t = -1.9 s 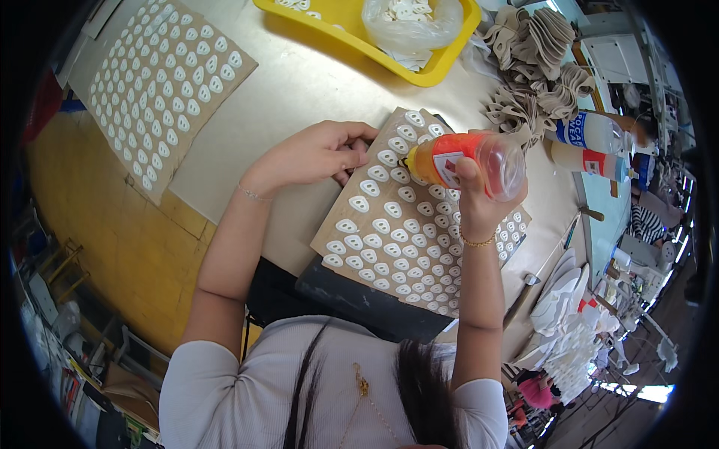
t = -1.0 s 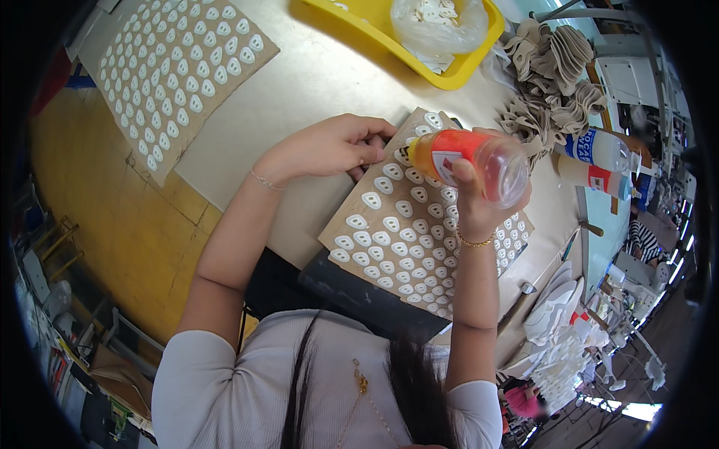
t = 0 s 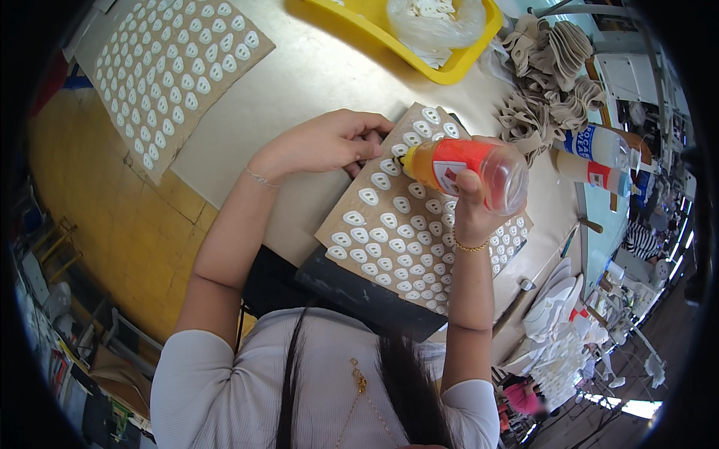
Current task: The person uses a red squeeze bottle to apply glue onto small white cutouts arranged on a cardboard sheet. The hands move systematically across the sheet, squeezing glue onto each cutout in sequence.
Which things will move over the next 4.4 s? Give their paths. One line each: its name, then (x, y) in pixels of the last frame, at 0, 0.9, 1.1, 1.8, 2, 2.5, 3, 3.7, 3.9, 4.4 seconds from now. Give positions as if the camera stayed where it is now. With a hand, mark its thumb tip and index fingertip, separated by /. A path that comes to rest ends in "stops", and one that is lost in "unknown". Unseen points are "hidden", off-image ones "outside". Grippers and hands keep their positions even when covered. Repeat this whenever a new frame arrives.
red squeeze glue bottle with yellow nozzle: (463, 168) (446, 179) (455, 172) (445, 176) (441, 174) (453, 197) (436, 193) (541, 177) (561, 206) (463, 222)
cardboard sheet with white cutouts: (427, 213) (427, 213) (427, 213) (427, 213) (427, 213) (427, 213) (427, 213) (425, 214) (426, 213) (448, 206)
left hand: (387, 150)/(399, 136) (386, 148)/(399, 136) (387, 149)/(401, 137) (387, 147)/(401, 138) (387, 147)/(401, 138) (386, 148)/(402, 138) (384, 147)/(399, 138) (386, 146)/(397, 139) (378, 150)/(384, 146) (383, 102)/(388, 99)
right hand: (442, 170)/(475, 145) (419, 183)/(457, 149) (428, 174)/(464, 145) (420, 180)/(452, 146) (409, 177)/(445, 145) (430, 202)/(462, 169) (405, 207)/(445, 161) (574, 180)/(539, 149) (590, 209)/(561, 176) (479, 241)/(489, 188)

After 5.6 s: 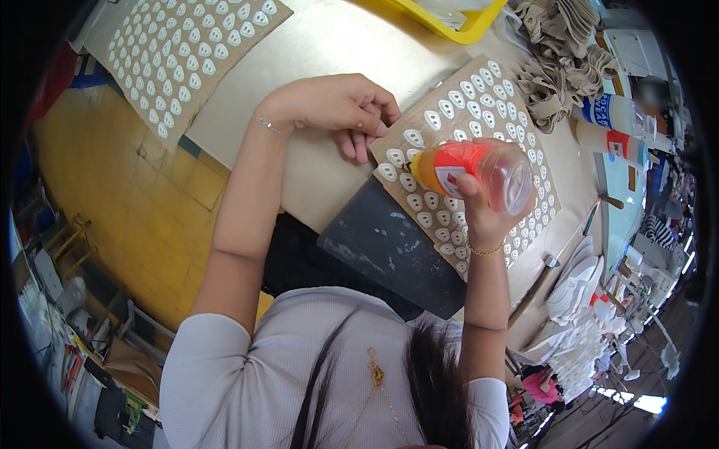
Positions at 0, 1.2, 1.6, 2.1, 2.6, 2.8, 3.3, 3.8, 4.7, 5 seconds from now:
red squeeze glue bottle with yellow nozzle: (470, 172) (485, 147) (486, 177) (490, 161) (498, 160) (530, 158) (615, 185) (557, 144) (543, 125) (534, 132)
right hand: (440, 173)/(475, 147) (460, 141)/(491, 121) (465, 176)/(497, 153) (471, 166)/(512, 133) (488, 154)/(517, 139) (550, 172)/(554, 139) (619, 233)/(633, 197) (586, 153)/(581, 135) (538, 112)/(550, 109) (522, 123)/(544, 117)

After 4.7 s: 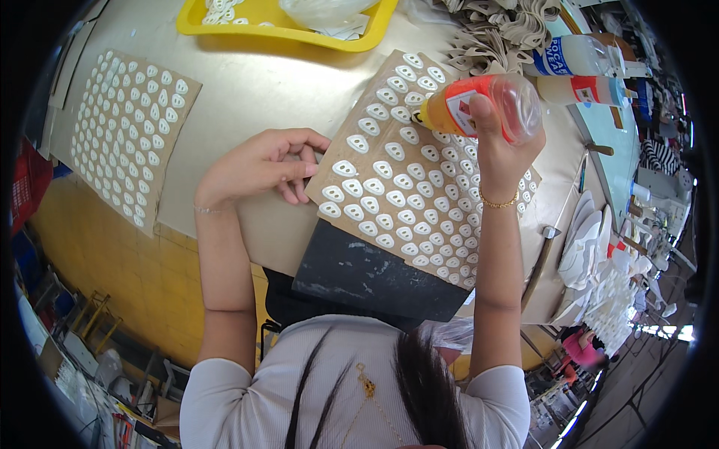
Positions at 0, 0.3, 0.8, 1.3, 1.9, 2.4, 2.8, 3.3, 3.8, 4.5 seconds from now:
red squeeze glue bottle with yellow nozzle: (477, 108) (468, 121) (514, 136) (429, 186) (441, 222) (420, 218) (409, 206) (423, 233) (414, 222) (437, 229)
right hand: (464, 97)/(484, 84) (446, 118)/(477, 97) (558, 136)/(521, 100) (412, 197)/(435, 154) (419, 236)/(449, 191) (402, 243)/(434, 184) (381, 221)/(416, 172) (404, 254)/(433, 197) (402, 252)/(433, 183) (418, 241)/(448, 196)

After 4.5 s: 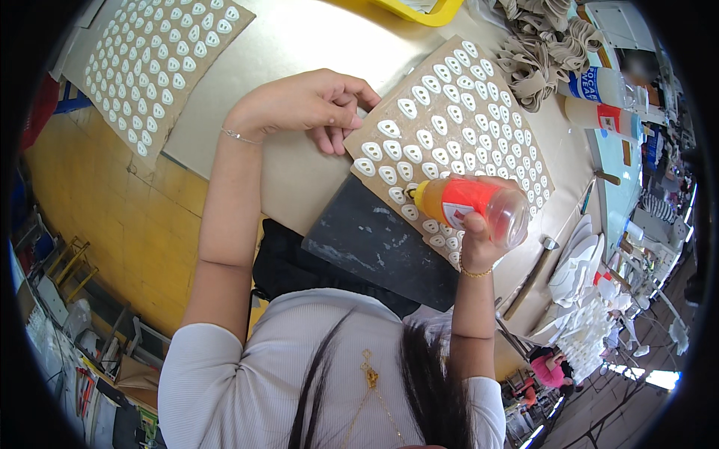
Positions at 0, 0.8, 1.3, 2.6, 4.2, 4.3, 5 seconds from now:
red squeeze glue bottle with yellow nozzle: (470, 205) (450, 220) (475, 202) (495, 187) (508, 176) (510, 178) (519, 170)
right hand: (453, 213)/(482, 177) (419, 245)/(464, 190) (467, 208)/(491, 177) (488, 193)/(512, 168) (495, 170)/(523, 159) (498, 172)/(524, 161) (534, 182)/(544, 156)

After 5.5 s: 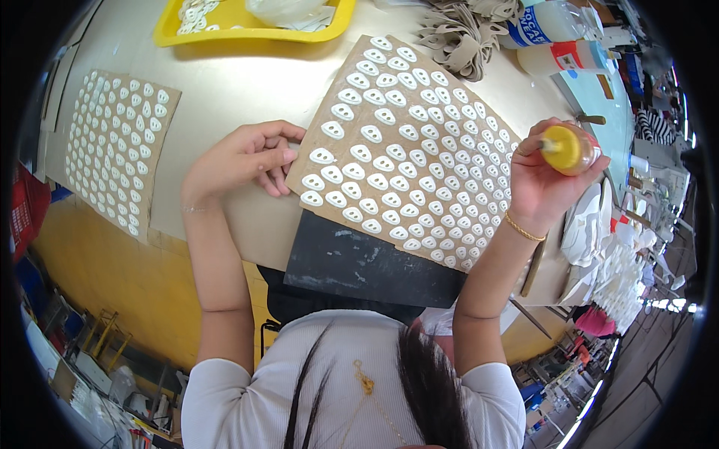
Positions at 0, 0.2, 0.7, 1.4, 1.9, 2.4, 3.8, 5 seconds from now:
red squeeze glue bottle with yellow nozzle: (568, 149) (552, 148) (529, 115) (541, 108) (529, 104) (540, 119) (526, 128) (590, 172)
right hand: (607, 166)/(578, 129) (599, 169)/(574, 131) (548, 110)/(547, 99) (563, 97)/(554, 93) (541, 91)/(541, 87) (547, 105)/(550, 103) (520, 115)/(533, 113) (628, 198)/(610, 160)

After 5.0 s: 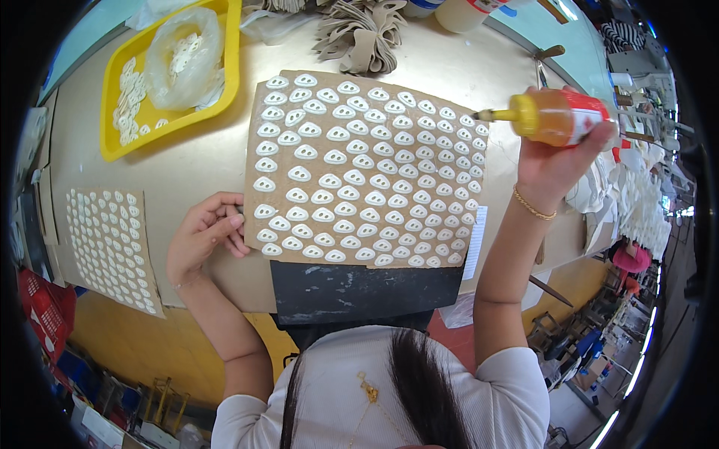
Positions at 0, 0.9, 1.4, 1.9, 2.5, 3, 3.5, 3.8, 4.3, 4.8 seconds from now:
red squeeze glue bottle with yellow nozzle: (557, 118) (527, 133) (501, 92) (508, 93) (501, 110) (521, 108) (524, 106) (525, 120) (526, 119) (531, 122)
left hand: (238, 216)/(245, 203) (254, 187)/(255, 187) (253, 189)/(253, 187) unknown
right hand: (611, 133)/(577, 94) (549, 128)/(544, 114) (492, 80)/(504, 71) (492, 79)/(507, 73) (489, 100)/(502, 92) (519, 94)/(525, 90) (516, 90)/(526, 88) (525, 104)/(531, 103) (526, 108)/(535, 106) (529, 108)/(537, 105)

